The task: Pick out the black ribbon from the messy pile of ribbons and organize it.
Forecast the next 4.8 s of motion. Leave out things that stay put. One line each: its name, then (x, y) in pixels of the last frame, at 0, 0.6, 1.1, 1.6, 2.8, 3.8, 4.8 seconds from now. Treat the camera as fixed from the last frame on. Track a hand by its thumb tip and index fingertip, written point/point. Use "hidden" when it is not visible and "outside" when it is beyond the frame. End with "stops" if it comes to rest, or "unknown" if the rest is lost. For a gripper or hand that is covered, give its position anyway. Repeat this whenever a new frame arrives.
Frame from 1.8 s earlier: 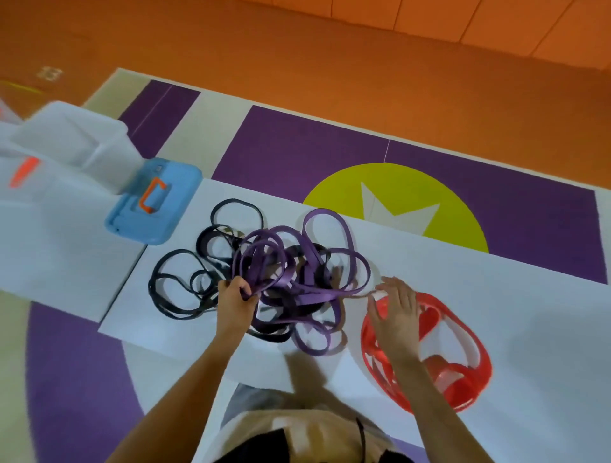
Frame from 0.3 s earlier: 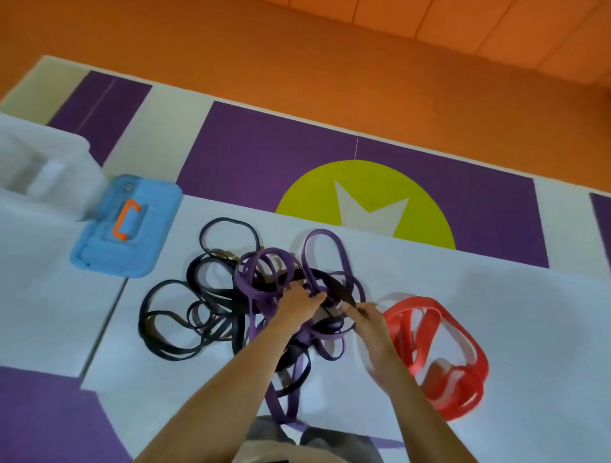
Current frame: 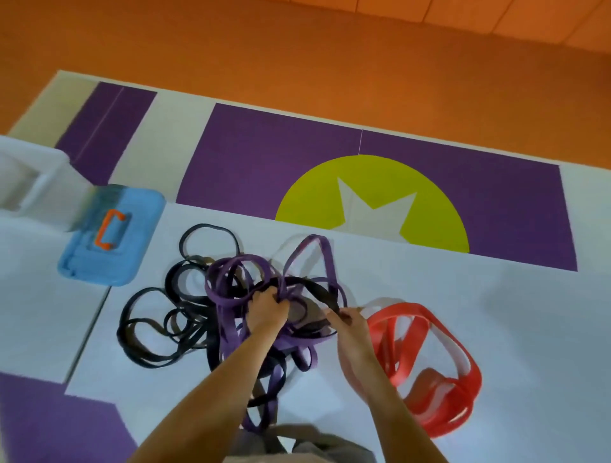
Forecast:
black ribbon: (202, 307) (187, 309) (199, 308) (199, 307) (191, 305) (213, 300) (213, 300)
purple ribbon: (272, 305) (259, 312) (252, 311) (256, 306) (246, 312) (258, 316) (381, 354)
left hand: (286, 302)/(283, 302) (209, 260)/(230, 273) (271, 293)/(272, 278) (275, 343)/(273, 329) (234, 301)/(196, 290) (241, 308)/(239, 289) (380, 400)/(403, 366)
right hand: (324, 310)/(329, 319) (351, 310)/(347, 316) (342, 321)/(334, 330) (347, 313)/(352, 310) (313, 332)/(314, 334) (330, 353)/(330, 336) (394, 343)/(391, 341)

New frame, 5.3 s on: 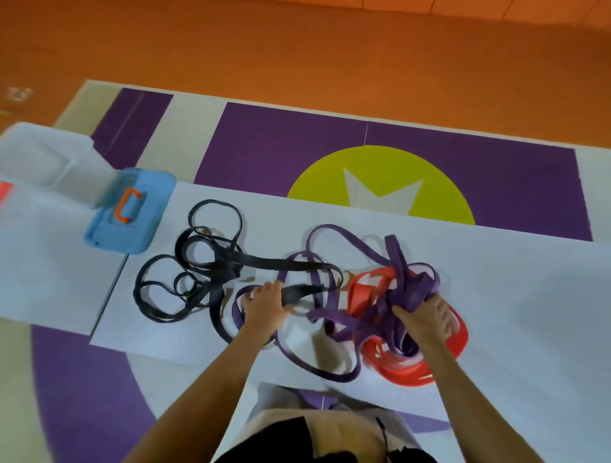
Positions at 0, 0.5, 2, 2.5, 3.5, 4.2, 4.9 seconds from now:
black ribbon: (220, 272) (221, 269) (213, 274) (212, 282) outside outside outside
purple ribbon: (393, 310) (376, 311) (218, 304) stops
left hand: (289, 303)/(281, 287) (249, 279)/(244, 279) (196, 285)/(201, 272) (185, 305)/(182, 293) outside outside outside
right hand: (393, 309)/(433, 300) (384, 291)/(407, 270) (274, 309)/(275, 298) (235, 302)/(237, 254) outside outside outside

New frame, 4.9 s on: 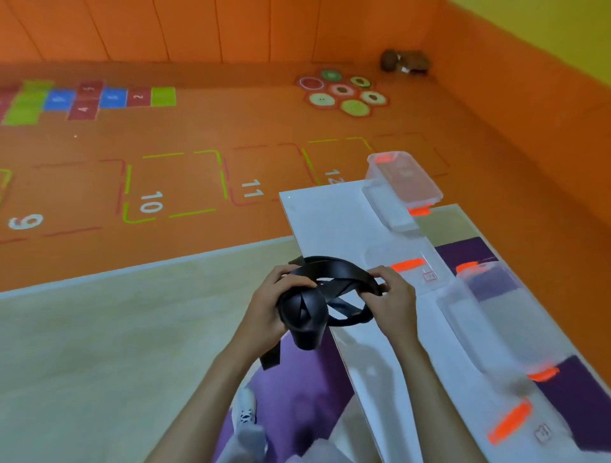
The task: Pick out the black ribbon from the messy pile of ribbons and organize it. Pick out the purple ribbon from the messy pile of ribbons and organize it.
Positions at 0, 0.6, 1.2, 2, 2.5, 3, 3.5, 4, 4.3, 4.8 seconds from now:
black ribbon: (323, 298) (351, 167) (344, 178) (344, 172) (347, 162) (346, 195) hidden hidden hidden hidden
left hand: (300, 305)/(311, 284) (338, 192)/(347, 175) (330, 206)/(345, 200) (334, 198)/(342, 203) (347, 218)/(355, 219) (388, 332)/(393, 332) outside outside outside unknown
right hand: (363, 295)/(362, 283) (380, 207)/(384, 198) (354, 221)/(363, 212) (329, 219)/(349, 215) (357, 237)/(371, 242) (379, 416)/(390, 426) outside outside unknown

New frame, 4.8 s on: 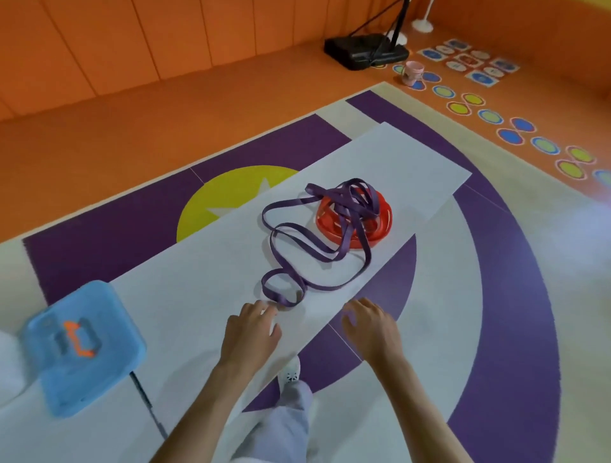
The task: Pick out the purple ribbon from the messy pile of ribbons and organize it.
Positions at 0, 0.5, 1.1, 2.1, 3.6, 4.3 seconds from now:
purple ribbon: (332, 220) (332, 220) (334, 218) (341, 217) (299, 232) (288, 217)
left hand: (275, 320)/(274, 309) (301, 277)/(279, 257) (300, 260)/(295, 245) (318, 231)/(292, 227) (214, 267)/(212, 247) (228, 249)/(226, 233)
right hand: (348, 314)/(345, 306) (351, 232)/(351, 230) (357, 206)/(355, 208) (359, 219)/(355, 215) (351, 219)/(349, 203) (331, 165)/(335, 161)

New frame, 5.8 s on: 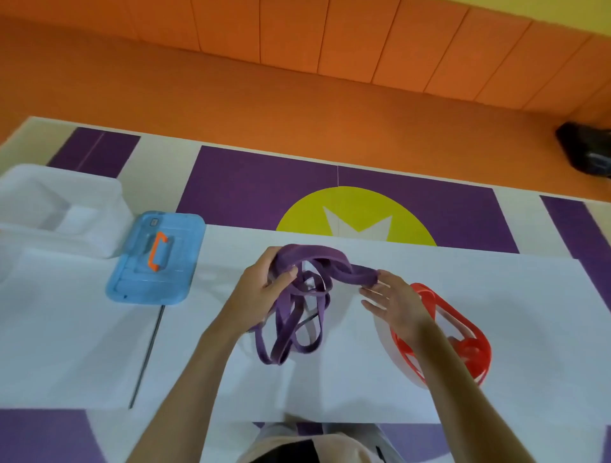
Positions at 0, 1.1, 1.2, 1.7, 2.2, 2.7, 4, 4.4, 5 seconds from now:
purple ribbon: (305, 282) (205, 276) (210, 287) (263, 295) (268, 297) (277, 318) outside outside outside
left hand: (294, 266)/(297, 254) (110, 231)/(89, 230) (122, 248)/(98, 243) (274, 295)/(271, 271) (278, 320)/(281, 279) (276, 326)/(261, 280) outside outside outside
right hand: (379, 280)/(375, 275) (301, 333)/(325, 306) (305, 335)/(319, 315) (321, 317)/(312, 308) (333, 345)/(329, 313) (333, 331)/(329, 314) outside outside outside

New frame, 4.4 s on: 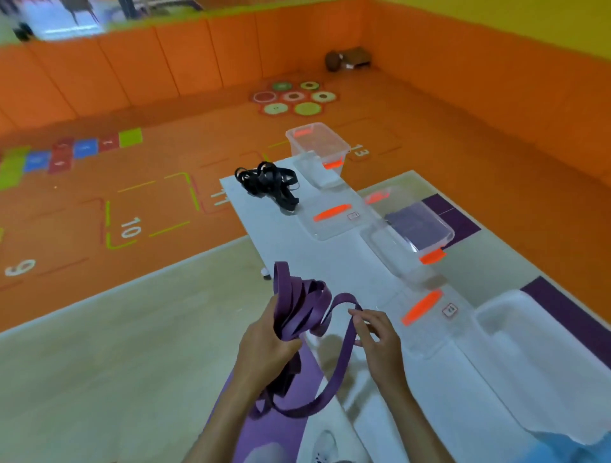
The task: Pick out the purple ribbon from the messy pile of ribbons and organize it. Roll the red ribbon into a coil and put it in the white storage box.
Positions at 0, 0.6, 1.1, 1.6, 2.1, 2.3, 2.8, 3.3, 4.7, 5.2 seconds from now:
purple ribbon: (301, 325) (345, 264) (338, 272) stops
left hand: (295, 343)/(294, 295) (344, 263)/(352, 237) (344, 271)/(348, 243) (350, 258)/(353, 247) (390, 358)/(408, 346) outside outside outside unknown
right hand: (357, 318)/(349, 312) (365, 274)/(362, 271) (335, 277)/(353, 278) (343, 294)/(356, 290) (402, 414)/(410, 406) outside outside unknown

